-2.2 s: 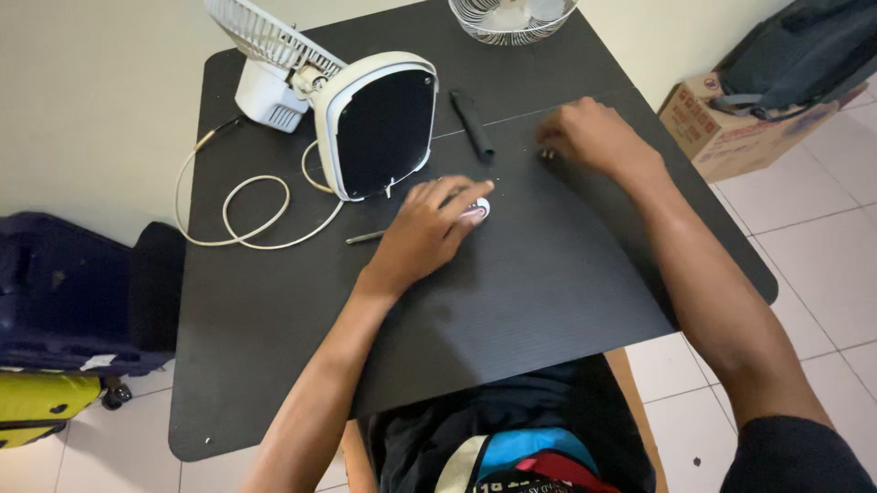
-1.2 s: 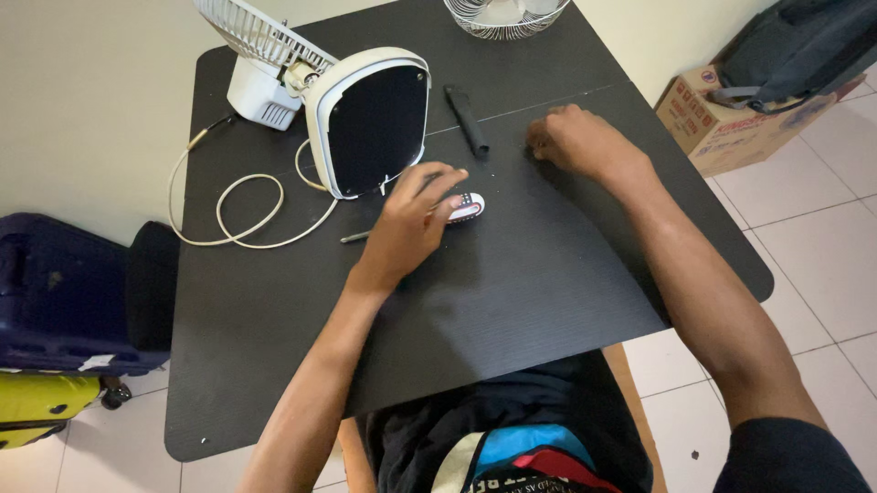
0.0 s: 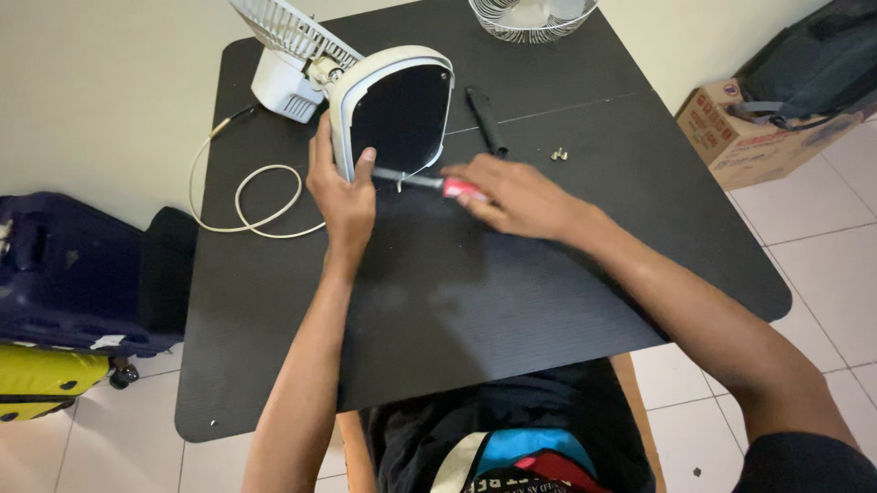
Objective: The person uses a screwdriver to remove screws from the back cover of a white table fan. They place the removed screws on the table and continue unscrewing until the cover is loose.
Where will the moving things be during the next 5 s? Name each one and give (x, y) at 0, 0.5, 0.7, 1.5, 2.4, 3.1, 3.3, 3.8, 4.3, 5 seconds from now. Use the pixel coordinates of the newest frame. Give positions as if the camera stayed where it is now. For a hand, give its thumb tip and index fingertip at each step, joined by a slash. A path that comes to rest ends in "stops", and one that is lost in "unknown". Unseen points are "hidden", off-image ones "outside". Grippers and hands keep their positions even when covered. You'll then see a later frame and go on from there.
white table fan: (349, 93) (348, 98) (347, 97) (349, 93) (344, 97) (342, 98) (342, 100) (341, 99) (337, 103) (334, 101)
screwdriver with stars-and-stripes handle: (455, 188) (491, 168) (499, 175) (517, 171) (521, 172) (515, 172) (515, 171) (514, 172) (471, 183) (439, 193)
left hand: (372, 147)/(333, 110) (346, 137)/(324, 119) (344, 136)/(325, 112) (439, 97)/(441, 56) (421, 108)/(427, 63) (421, 114)/(426, 64) (423, 115)/(425, 64) (419, 114)/(425, 63) (419, 120)/(422, 66) (410, 124)/(417, 68)
right hand: (462, 200)/(445, 173) (474, 175)/(465, 163) (473, 177)/(476, 165) (480, 172)/(470, 169) (479, 171)/(465, 175) (480, 172)/(465, 177) (480, 172)/(465, 176) (480, 173)/(465, 177) (475, 179)/(463, 180) (475, 181)/(462, 180)

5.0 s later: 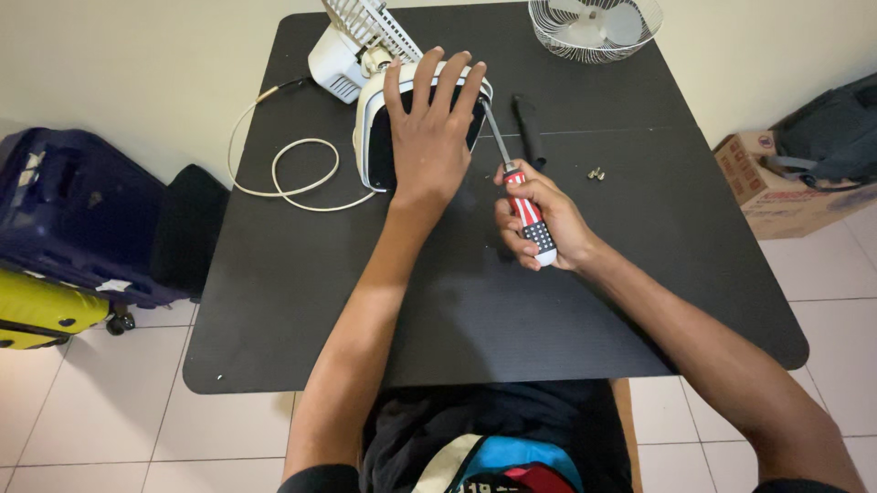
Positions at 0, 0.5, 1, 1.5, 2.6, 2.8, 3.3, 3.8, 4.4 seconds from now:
screwdriver with stars-and-stripes handle: (518, 186) (521, 187) (530, 177) (531, 178) (557, 161) (547, 171) (542, 172) (552, 165) (546, 172)
right hand: (514, 186)/(501, 183) (517, 181)/(503, 185) (535, 160)/(497, 157) (527, 164)/(492, 160) (572, 148)/(527, 135) (543, 174)/(525, 139) (548, 163)/(538, 132) (543, 183)/(539, 122) (548, 180)/(537, 143)

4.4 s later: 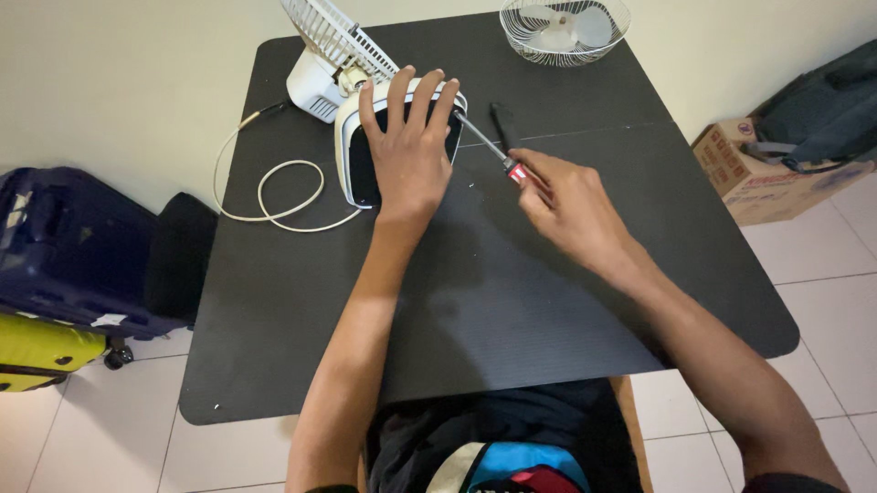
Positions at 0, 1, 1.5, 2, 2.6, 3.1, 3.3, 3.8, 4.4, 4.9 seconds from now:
screwdriver with stars-and-stripes handle: (525, 177) (522, 179) (514, 186) (527, 171) (530, 169) (535, 168) (511, 216) (538, 176) (534, 169) (532, 168)
right hand: (527, 184)/(514, 149) (537, 149)/(492, 173) (512, 197)/(502, 150) (538, 173)/(536, 130) (534, 161)/(532, 135) (526, 171)/(531, 138) (522, 179)/(518, 166) (531, 179)/(545, 185) (532, 171)/(540, 175) (533, 171)/(538, 178)

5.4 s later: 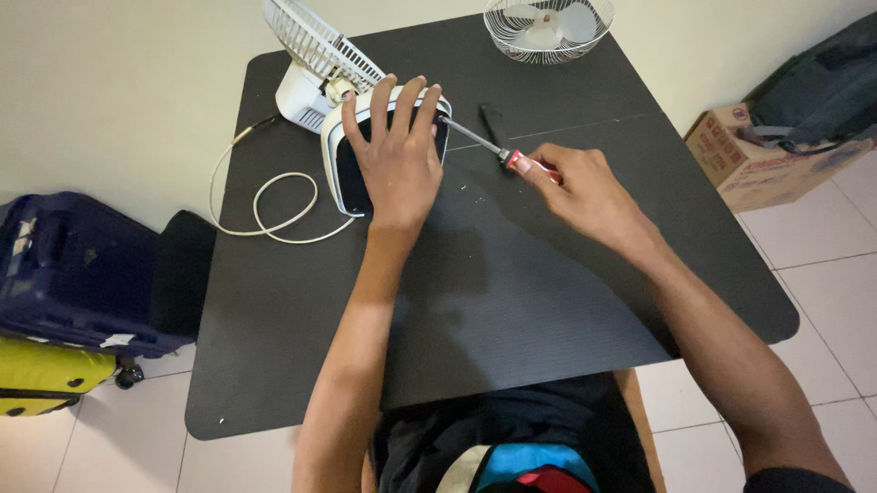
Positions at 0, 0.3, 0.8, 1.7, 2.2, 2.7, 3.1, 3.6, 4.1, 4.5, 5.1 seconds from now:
screwdriver with stars-and-stripes handle: (522, 164) (512, 173) (523, 167) (518, 168) (514, 174) (517, 169) (510, 179) (517, 170) (512, 175) (509, 177) (519, 158)
left hand: (432, 130)/(435, 90) (432, 131)/(435, 88) (431, 132)/(435, 90) (429, 132)/(434, 90) (426, 131)/(432, 90) (438, 131)/(433, 90) (426, 129)/(433, 91) (431, 124)/(434, 89) (430, 123)/(434, 88) (407, 110)/(378, 82) (407, 107)/(374, 81)
right hand: (520, 166)/(526, 174) (506, 179)/(519, 168) (524, 177)/(521, 162) (517, 171)/(515, 161) (512, 177)/(510, 169) (515, 172)/(512, 172) (518, 170)/(484, 171) (522, 161)/(509, 168) (503, 181)/(512, 183) (526, 166)/(501, 186) (529, 155)/(527, 146)

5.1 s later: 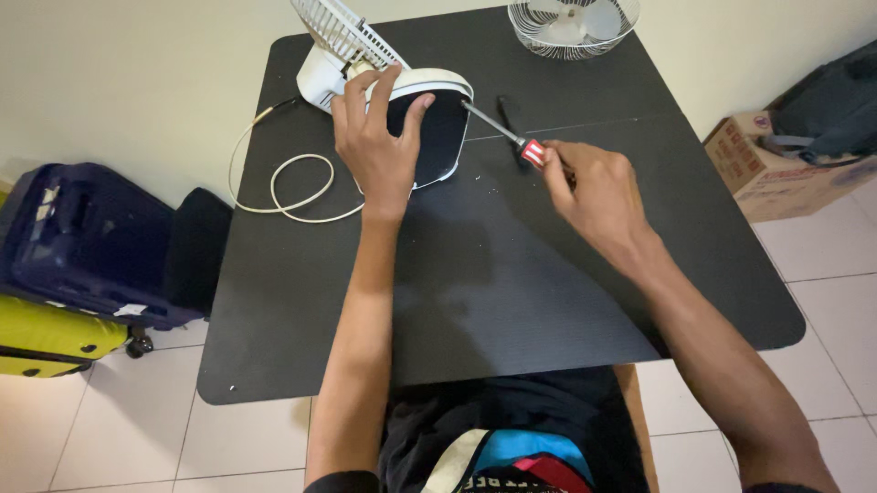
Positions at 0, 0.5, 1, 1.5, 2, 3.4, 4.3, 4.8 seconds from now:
screwdriver with stars-and-stripes handle: (536, 153) (536, 154) (524, 167) (540, 148) (544, 142) (540, 145) (532, 145) (536, 137)
left hand: (429, 96)/(398, 69) (427, 103)/(400, 73) (418, 110)/(407, 75) stops
right hand: (547, 151)/(544, 142) (551, 159)/(547, 153) (524, 176)/(537, 114) (554, 151)/(557, 137) (554, 144)/(557, 130) (554, 147)/(559, 127) (542, 162)/(562, 140) (545, 153)/(562, 131)

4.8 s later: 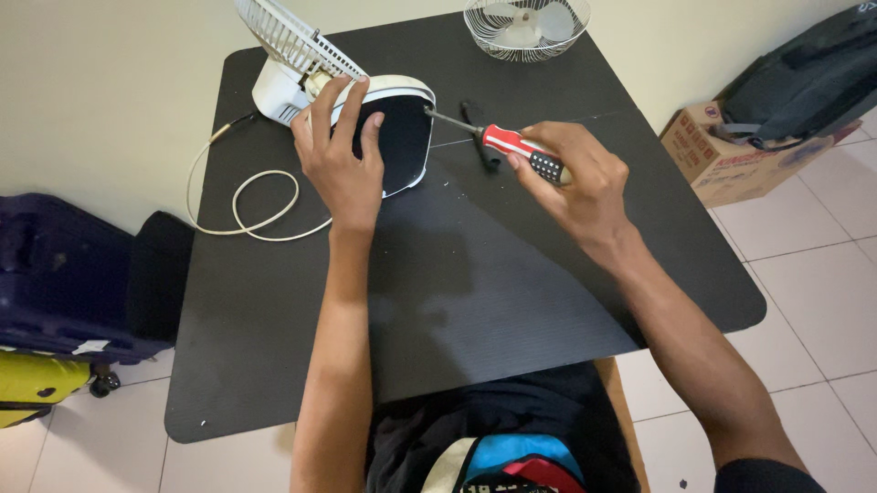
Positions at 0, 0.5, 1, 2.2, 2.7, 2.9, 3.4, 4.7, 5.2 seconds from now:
screwdriver with stars-and-stripes handle: (503, 140) (506, 139) (506, 137) (517, 132) (522, 130) (522, 129) (508, 141) (503, 148) (500, 149)
right hand: (513, 155)/(528, 133) (515, 152)/(530, 132) (516, 157)/(528, 133) (532, 147)/(537, 124) (536, 146)/(542, 122) (537, 143)/(543, 123) (529, 147)/(534, 129) (521, 167)/(525, 146) (504, 179)/(521, 147)

